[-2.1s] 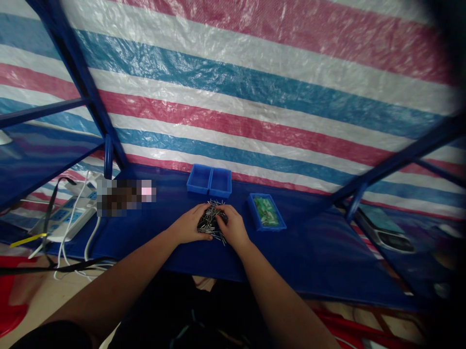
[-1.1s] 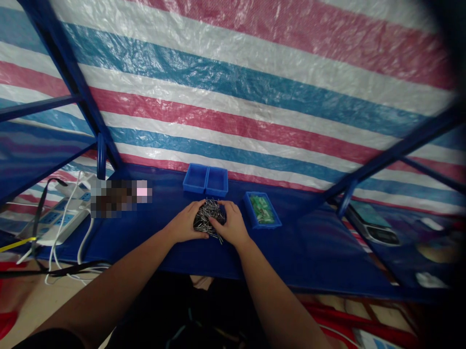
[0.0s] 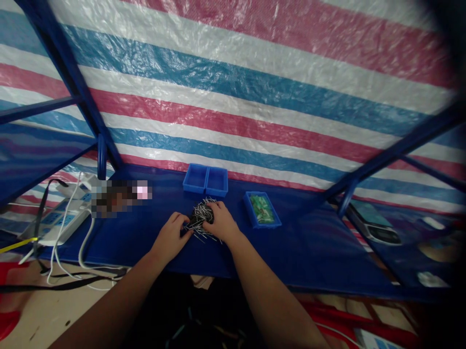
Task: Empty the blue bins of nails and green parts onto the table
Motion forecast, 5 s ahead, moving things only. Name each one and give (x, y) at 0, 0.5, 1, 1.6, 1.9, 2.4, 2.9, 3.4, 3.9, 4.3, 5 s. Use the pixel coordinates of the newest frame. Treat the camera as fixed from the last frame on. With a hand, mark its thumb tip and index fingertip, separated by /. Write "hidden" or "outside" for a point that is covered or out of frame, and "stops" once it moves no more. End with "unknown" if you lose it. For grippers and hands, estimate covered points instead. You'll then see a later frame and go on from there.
left hand: (192, 230)/(191, 224) (191, 229)/(191, 224) (191, 229)/(190, 221) (191, 229)/(189, 217) (190, 227)/(187, 211) (191, 229)/(193, 209) (195, 227)/(201, 208) (196, 220)/(200, 211) (193, 218)/(195, 212) (189, 216)/(192, 206) (201, 227)/(200, 208)
right hand: (205, 221)/(206, 204) (208, 214)/(205, 207) (207, 212)/(205, 203) (207, 211)/(202, 207) (199, 215)/(193, 212) (227, 224)/(223, 214) (250, 240)/(246, 231) (244, 236)/(238, 235) (201, 212)/(197, 212) (205, 214)/(204, 206) (208, 231)/(213, 211)

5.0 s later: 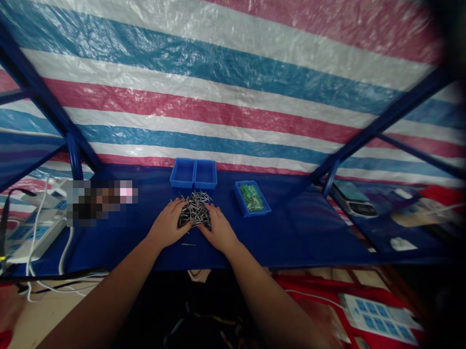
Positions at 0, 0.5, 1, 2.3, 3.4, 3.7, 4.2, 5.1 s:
left hand: (192, 222)/(190, 203) (193, 224)/(190, 203) (187, 217)/(185, 202) (190, 230)/(191, 193) (193, 227)/(199, 195) (196, 223)/(198, 194) (196, 223)/(202, 200) (196, 211)/(201, 200)
right hand: (200, 225)/(203, 205) (196, 250)/(197, 230) (196, 237)/(196, 234) (193, 227)/(191, 202) (202, 229)/(205, 196) (200, 228)/(200, 198) (205, 236)/(209, 199) (204, 233)/(203, 201)

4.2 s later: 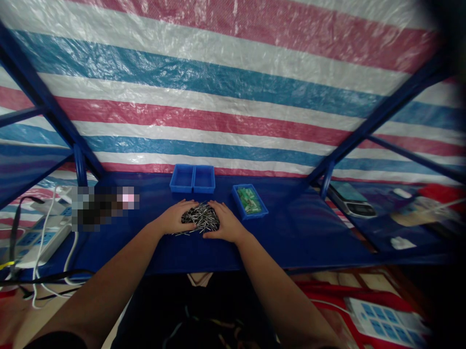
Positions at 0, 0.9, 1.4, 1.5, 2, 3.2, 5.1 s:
left hand: (195, 226)/(201, 204) (195, 214)/(199, 204) (172, 219)/(176, 210) (169, 228)/(172, 215) (168, 229)/(171, 227) (177, 224)/(167, 231) unknown
right hand: (204, 239)/(207, 203) (203, 236)/(202, 205) (204, 230)/(205, 209) (204, 230)/(206, 209) (205, 228)/(206, 209) (207, 221)/(209, 209) (209, 218)/(210, 208)

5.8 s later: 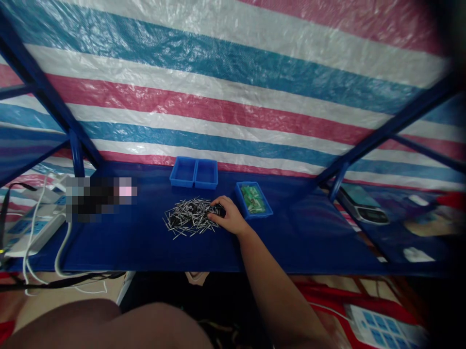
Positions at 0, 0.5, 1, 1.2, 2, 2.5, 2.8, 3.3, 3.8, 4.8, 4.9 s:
blue plastic bin: (254, 201) (254, 201) (254, 201) (254, 199) (257, 202) (238, 215) (229, 238) (237, 239) (253, 230) (246, 223) (245, 223)
bunch of green parts: (253, 199) (253, 199) (253, 199) (254, 197) (257, 199) (238, 213) (230, 239) (237, 242) (248, 229) (236, 218) (234, 219)
right hand: (208, 215)/(211, 206) (211, 212)/(213, 205) (239, 213)/(240, 216) (254, 215)/(264, 212) (256, 215)/(277, 207) (250, 238)/(264, 209) (252, 262)/(249, 217) (257, 263)/(250, 220) (245, 255)/(238, 228) (241, 234)/(231, 214) (240, 234)/(230, 214)

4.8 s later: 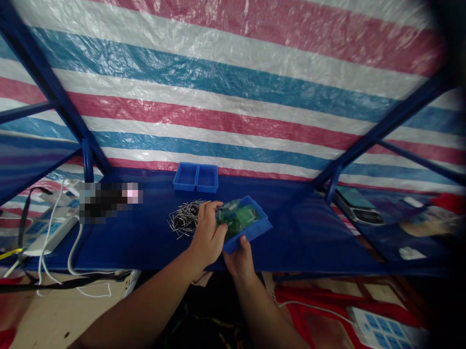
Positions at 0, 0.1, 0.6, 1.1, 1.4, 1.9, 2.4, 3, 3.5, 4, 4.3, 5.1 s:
blue plastic bin: (246, 224) (245, 224) (239, 214) (212, 199) (215, 200) (223, 197) (249, 190) (238, 182) (234, 182) (228, 181) stops
bunch of green parts: (236, 218) (235, 219) (223, 212) (194, 208) (192, 206) (204, 208) stops
left hand: (223, 224)/(225, 205) (222, 226)/(225, 208) (216, 224)/(217, 209) (198, 218)/(200, 211) (196, 221)/(197, 214) (194, 224)/(197, 216) (187, 217)/(189, 216) (177, 206)/(176, 202) (177, 203)/(174, 198) (181, 188)/(180, 179) (184, 192)/(184, 183) (184, 194)/(185, 184)
right hand: (241, 233)/(232, 216) (240, 233)/(231, 216) (231, 224)/(241, 207) (207, 212)/(224, 187) (210, 211)/(226, 188) (219, 207)/(235, 186) (248, 194)/(253, 188) (240, 184)/(245, 180) (237, 189)/(248, 180) (229, 196)/(233, 185) (229, 196)/(232, 190) (233, 191)/(240, 182)

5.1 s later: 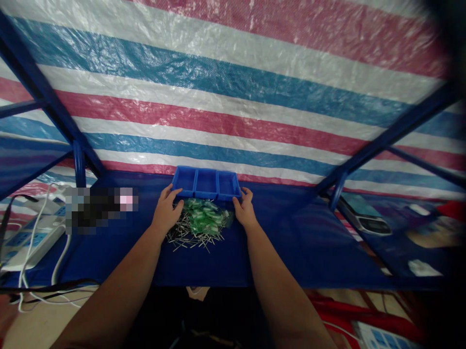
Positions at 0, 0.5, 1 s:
left hand: (182, 200)/(182, 189) (181, 200)/(182, 189) (171, 197)/(171, 194)

